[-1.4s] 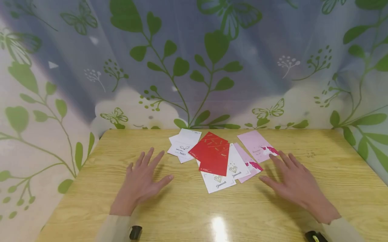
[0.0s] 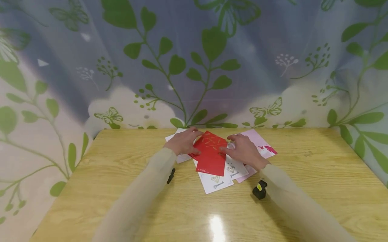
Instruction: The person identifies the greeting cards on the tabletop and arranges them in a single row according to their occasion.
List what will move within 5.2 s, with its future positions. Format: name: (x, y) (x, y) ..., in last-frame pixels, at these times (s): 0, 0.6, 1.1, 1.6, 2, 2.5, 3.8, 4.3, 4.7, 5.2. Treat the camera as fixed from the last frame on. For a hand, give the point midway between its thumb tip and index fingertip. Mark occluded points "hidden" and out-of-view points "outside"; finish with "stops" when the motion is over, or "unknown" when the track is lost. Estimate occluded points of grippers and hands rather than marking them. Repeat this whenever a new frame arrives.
red card with gold pattern: (207, 145) (206, 146) (207, 144) (210, 142) (209, 138) (202, 159) (155, 188) (132, 189) (118, 186) (103, 190)
left hand: (202, 142) (204, 143) (204, 142) (201, 140) (196, 135) (193, 145) (152, 168) (132, 169) (120, 167) (104, 171)
right hand: (223, 143) (220, 144) (220, 139) (224, 135) (225, 136) (209, 146) (166, 170) (148, 169) (138, 168) (124, 170)

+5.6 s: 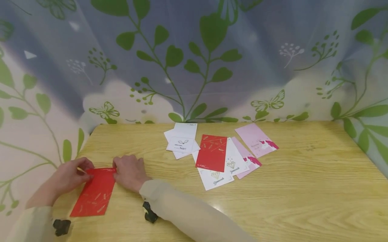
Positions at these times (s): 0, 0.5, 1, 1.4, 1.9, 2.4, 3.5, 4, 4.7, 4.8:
red card with gold pattern: (212, 153) (212, 153) (212, 153) (212, 153) (212, 153) (212, 153) (214, 153) (219, 153) stops
left hand: (98, 171) (101, 169) (106, 156) (122, 150) (146, 148) (169, 146) (205, 141) (208, 140) (210, 135) (209, 135)
right hand: (119, 169) (120, 168) (134, 159) (149, 152) (174, 147) (197, 143) (222, 143) (227, 140) (230, 135) (229, 134)

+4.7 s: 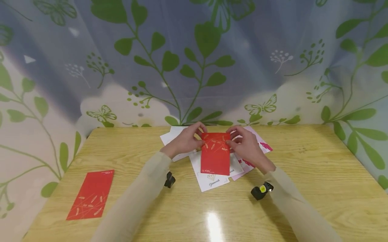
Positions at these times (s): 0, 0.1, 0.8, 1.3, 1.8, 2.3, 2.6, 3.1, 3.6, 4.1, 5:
red card with gold pattern: (216, 153) (215, 153) (207, 142) (201, 160) (184, 168) (165, 177) (151, 185) (138, 193) (126, 192) (122, 192) (122, 192)
left hand: (205, 137) (205, 137) (191, 134) (187, 143) (178, 162) (157, 164) (146, 161) (132, 168) (123, 170) (121, 171) (115, 175)
right hand: (224, 137) (224, 137) (219, 144) (210, 147) (195, 148) (181, 158) (168, 165) (154, 171) (144, 169) (141, 169) (140, 172)

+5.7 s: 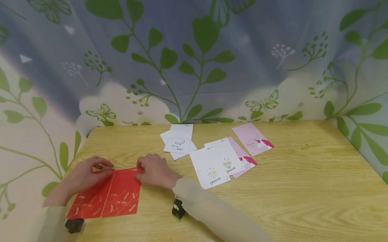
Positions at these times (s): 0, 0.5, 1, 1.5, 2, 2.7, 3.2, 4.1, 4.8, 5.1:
white 'take me to your heart' card: (179, 138) (179, 138) (178, 138) (177, 146) (176, 146) (176, 146) (176, 145) (171, 140) (169, 150) (168, 159)
left hand: (119, 168) (133, 154) (160, 139) (169, 148) (170, 140) (168, 140) (168, 140) (162, 128) (158, 138) (157, 146)
right hand: (140, 169) (158, 153) (178, 138) (185, 136) (184, 136) (184, 136) (185, 132) (183, 122) (182, 136) (181, 143)

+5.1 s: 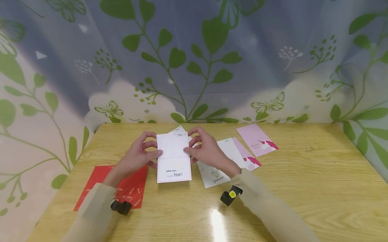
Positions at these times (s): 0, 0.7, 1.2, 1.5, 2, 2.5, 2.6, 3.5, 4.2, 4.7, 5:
white 'take me to your heart' card: (173, 157) (169, 175) (163, 185) (164, 186) (163, 189) stops
white 'take me to your heart' card: (179, 131) (179, 131) (179, 131) (179, 131) (179, 131) (179, 131) (179, 131) (179, 131) (179, 131) (180, 142) (180, 145)
white card with gold diamond: (212, 171) (212, 171) (212, 171) (212, 171) (212, 171) (212, 171) (212, 171) (212, 171) (210, 157) (225, 146) (231, 142)
white card with gold diamond: (230, 152) (230, 152) (230, 152) (230, 152) (230, 152) (230, 152) (230, 152) (230, 152) (229, 153) (239, 146) (243, 141)
pink unicorn card: (248, 158) (248, 158) (248, 158) (248, 158) (248, 158) (248, 158) (248, 158) (248, 158) (248, 158) (255, 157) (260, 147)
left hand: (163, 144) (161, 158) (154, 159) (134, 167) (132, 172) (144, 164) (153, 164) (157, 167) (161, 150) (169, 143) (169, 141)
right hand: (186, 142) (179, 158) (177, 163) (179, 165) (177, 166) (178, 167) (177, 167) (177, 168) (196, 166) (223, 162) (236, 157)

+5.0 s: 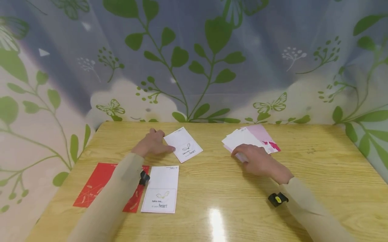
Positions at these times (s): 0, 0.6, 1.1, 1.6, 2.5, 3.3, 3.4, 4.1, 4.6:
white 'take me to your heart' card: (183, 145) (188, 141) (201, 143) (213, 161) (203, 181) (195, 190) stops
white card with gold diamond: (233, 143) (236, 138) (235, 133) stops
pink unicorn card: (262, 148) (258, 146) hidden hidden (262, 159) stops
left hand: (170, 141) (174, 130) (186, 131) (197, 143) (191, 158) (185, 165) stops
right hand: (237, 157) (239, 151) (230, 141) (225, 139) (215, 158) (206, 166) (205, 166) stops

